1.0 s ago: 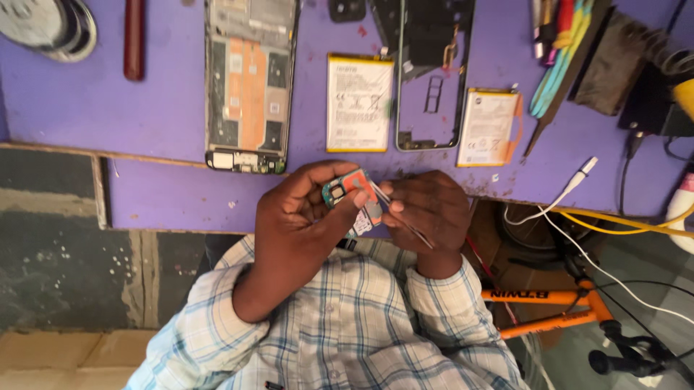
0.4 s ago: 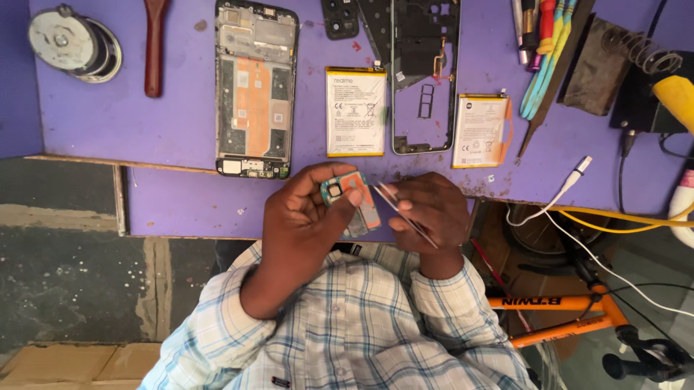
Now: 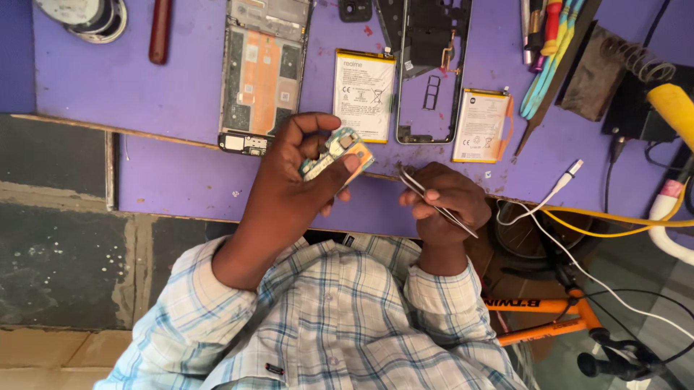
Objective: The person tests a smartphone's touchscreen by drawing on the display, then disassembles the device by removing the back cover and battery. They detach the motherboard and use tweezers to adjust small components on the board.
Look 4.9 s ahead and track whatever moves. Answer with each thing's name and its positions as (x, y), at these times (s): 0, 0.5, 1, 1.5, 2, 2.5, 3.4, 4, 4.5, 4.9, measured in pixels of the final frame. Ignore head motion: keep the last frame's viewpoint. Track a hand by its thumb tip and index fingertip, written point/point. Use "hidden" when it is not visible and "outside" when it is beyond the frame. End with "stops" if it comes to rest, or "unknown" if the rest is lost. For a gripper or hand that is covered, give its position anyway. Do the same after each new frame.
curved metal tweezers: (437, 204) (432, 208) (433, 186) (433, 177) (436, 172) (436, 173) (436, 180) (435, 188) stops
left hand: (354, 162)/(340, 130) (353, 158)/(340, 124) (357, 166)/(352, 134) (359, 168)/(356, 138) stops
right hand: (419, 216)/(428, 193) (390, 199)/(404, 177) (405, 195)/(400, 171) (400, 188)/(395, 169) (402, 184)/(395, 168) (402, 186)/(396, 169) (398, 185)/(396, 171) (397, 192)/(397, 177) stops

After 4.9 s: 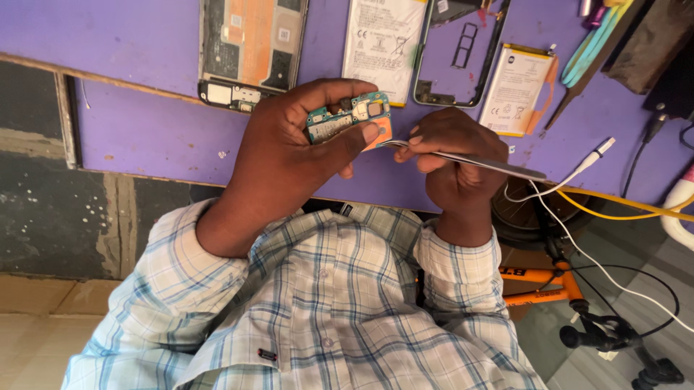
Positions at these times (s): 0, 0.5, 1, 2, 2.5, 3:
right hand: (420, 162)/(418, 141) (404, 159)/(414, 144) (408, 157)/(415, 140) (433, 163)/(429, 135) (414, 167)/(418, 141) (405, 160)/(408, 136)

